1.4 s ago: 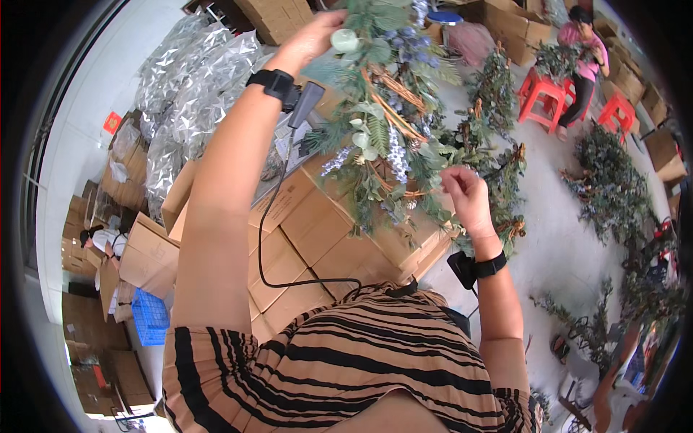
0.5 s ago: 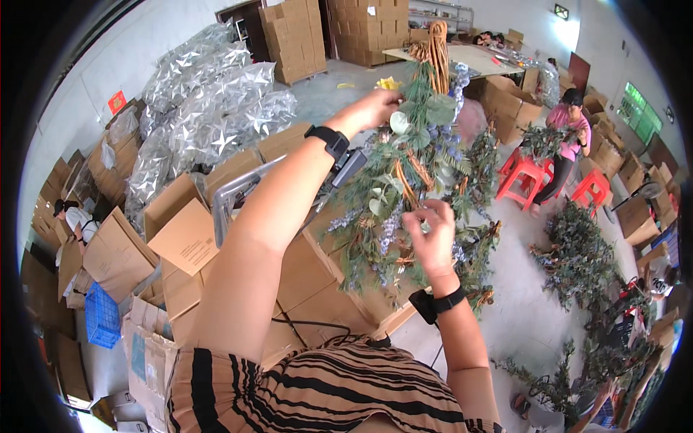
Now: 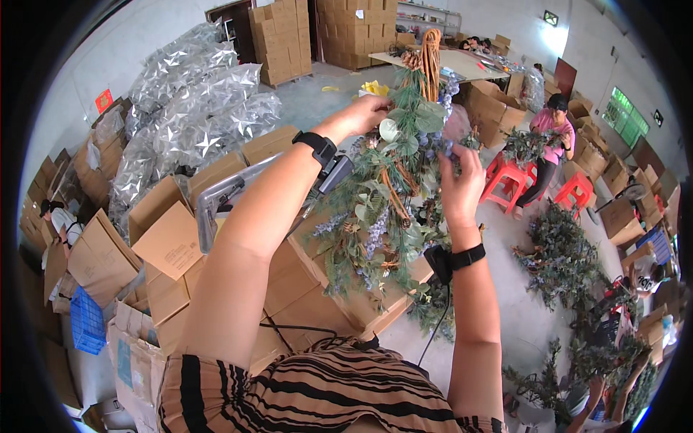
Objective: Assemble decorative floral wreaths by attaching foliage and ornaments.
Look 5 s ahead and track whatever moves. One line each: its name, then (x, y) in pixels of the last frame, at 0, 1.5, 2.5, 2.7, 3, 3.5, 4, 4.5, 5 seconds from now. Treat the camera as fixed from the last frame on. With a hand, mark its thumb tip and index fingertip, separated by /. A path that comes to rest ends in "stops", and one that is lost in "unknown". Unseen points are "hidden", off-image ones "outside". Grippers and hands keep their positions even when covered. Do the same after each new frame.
rattan cone decoration with foliage and blue berries: (396, 182) (382, 185) (374, 185) (368, 182) (379, 180) (379, 179) (381, 183) (365, 178) (371, 179)
left hand: (390, 115)/(393, 113) (362, 93)/(373, 96) (333, 110)/(330, 95) (368, 235)/(374, 222) (379, 259)/(377, 240) (374, 233)/(362, 220) (392, 234)/(380, 234) (369, 224)/(363, 224) (373, 223)/(365, 223)
right hand: (444, 157)/(453, 150) (412, 244)/(419, 238) (385, 258)/(395, 248) (380, 261)/(389, 249) (379, 254)/(391, 244) (378, 253)/(390, 235) (388, 263)/(395, 244) (368, 263)/(375, 242) (374, 258)/(379, 241)

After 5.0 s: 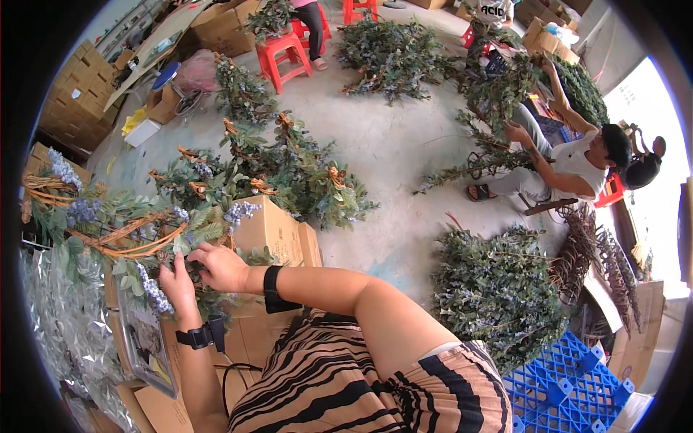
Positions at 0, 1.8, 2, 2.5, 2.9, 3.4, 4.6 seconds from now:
left hand: (176, 252)/(177, 257) (180, 254)/(179, 256) (180, 253)/(179, 254) (181, 253)/(181, 256) (185, 260)/(190, 271) (193, 254)/(192, 256) (191, 255)/(191, 258)
right hand: (206, 274)/(192, 259) (202, 239)/(197, 232) (200, 248)/(194, 234) (194, 238)/(197, 224) (198, 238)/(199, 228) (205, 234)/(201, 219) (207, 233)/(196, 218)

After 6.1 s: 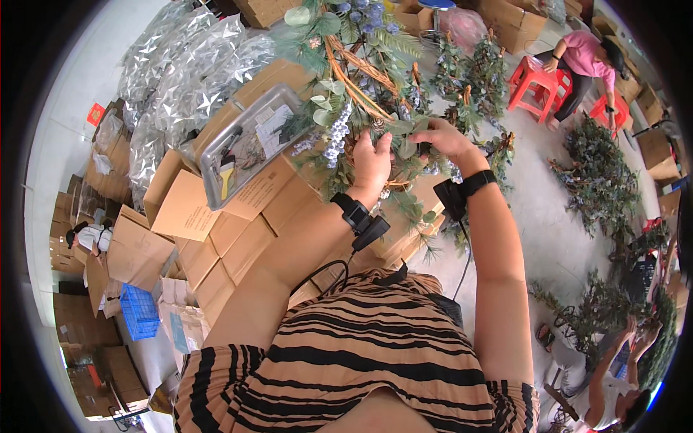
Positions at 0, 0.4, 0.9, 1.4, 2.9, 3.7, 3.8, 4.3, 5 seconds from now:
rattan cone decoration with foliage and blue berries: (363, 89) (365, 92) (369, 92) (372, 89) (393, 76) (343, 104) (342, 108) (338, 109) (323, 110)
left hand: (388, 134)/(385, 132) (393, 150)/(384, 145) (382, 183)/(372, 156) (329, 193)/(335, 177) (310, 105)/(293, 91) (334, 60)/(329, 50) (332, 61)/(327, 50) (321, 61)/(313, 59) (296, 61)/(286, 61)
right hand: (411, 136)/(412, 132) (421, 139)/(437, 124) (423, 128)/(421, 120) (411, 108)/(412, 102) (405, 111)/(404, 112) (360, 151)/(375, 123) (381, 143)/(385, 129) (382, 128)/(381, 112) (376, 130)/(373, 110)

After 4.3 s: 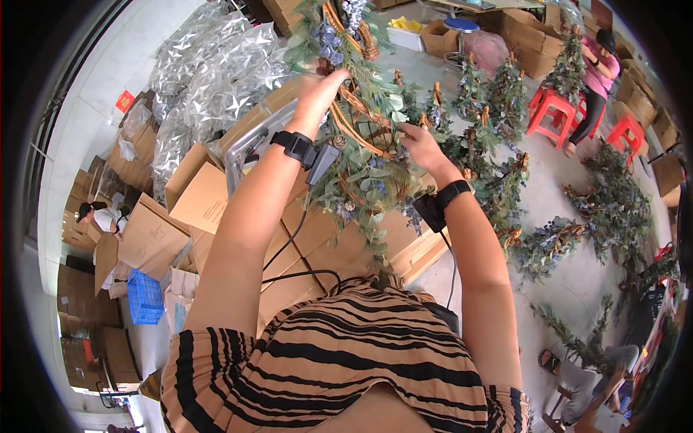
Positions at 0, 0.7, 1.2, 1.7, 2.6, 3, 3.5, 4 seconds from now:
rattan cone decoration with foliage and blue berries: (360, 117) (346, 117) (343, 120) (343, 120) (338, 118) (330, 122) stops
left hand: (346, 71)/(340, 69) (325, 70)/(316, 69) (310, 72)/(303, 71) (310, 71)/(301, 72) (305, 69)/(298, 69) (290, 78)/(286, 77) (281, 78)/(281, 76) (289, 90)/(293, 87)
right hand: (400, 139)/(401, 125) (394, 140)/(392, 121) (431, 223)/(427, 202) (440, 173)/(426, 179) (413, 200)/(411, 193) (413, 187)/(411, 190) (419, 186)/(417, 187) (410, 183)/(412, 187)

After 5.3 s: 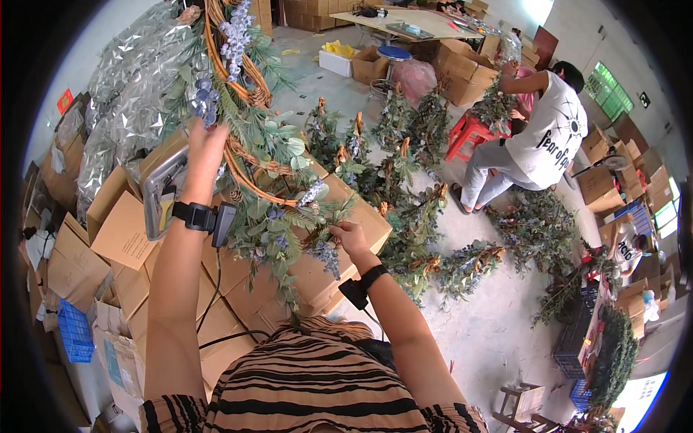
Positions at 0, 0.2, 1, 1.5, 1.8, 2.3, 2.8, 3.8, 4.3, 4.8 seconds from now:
rattan cone decoration with foliage and blue berries: (258, 165) (260, 163) (270, 159) (277, 161) (279, 161) (277, 161) stops
left hand: (223, 124)/(219, 122) (230, 120)/(225, 119) (245, 113)/(237, 111) (262, 114)/(248, 107) (272, 115)/(253, 106) (263, 114)/(251, 107) (253, 115)/(245, 109) stops
right hand: (329, 227)/(329, 232) (333, 230)/(334, 234) (349, 267)/(353, 258) (345, 278)/(344, 265) stops

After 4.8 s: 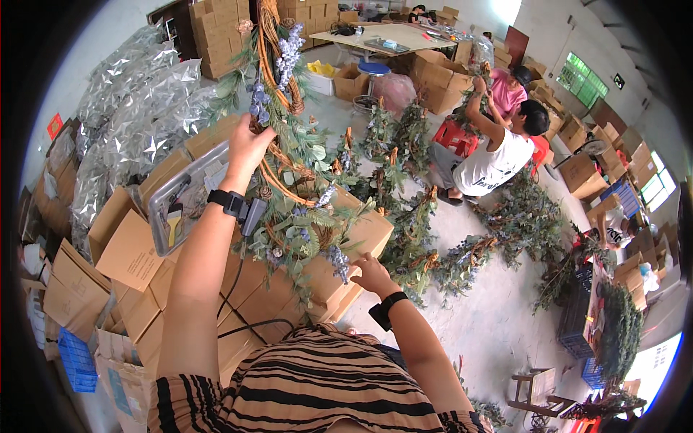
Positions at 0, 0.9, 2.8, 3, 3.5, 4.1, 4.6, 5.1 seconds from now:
rattan cone decoration with foliage and blue berries: (288, 169) (292, 168) (283, 151) (277, 151) (270, 167) (264, 154) (289, 132) (294, 145)
left hand: (271, 127)/(262, 122) (278, 118)/(270, 123) (263, 118)/(258, 120) (257, 121)/(249, 121) (248, 116)/(244, 126) (240, 106)/(232, 114) (256, 91)/(269, 93) (268, 99)/(270, 109)
right hand: (353, 280)/(354, 265) (347, 239)/(348, 237) (331, 171)/(325, 160) (319, 171)/(320, 162) unknown

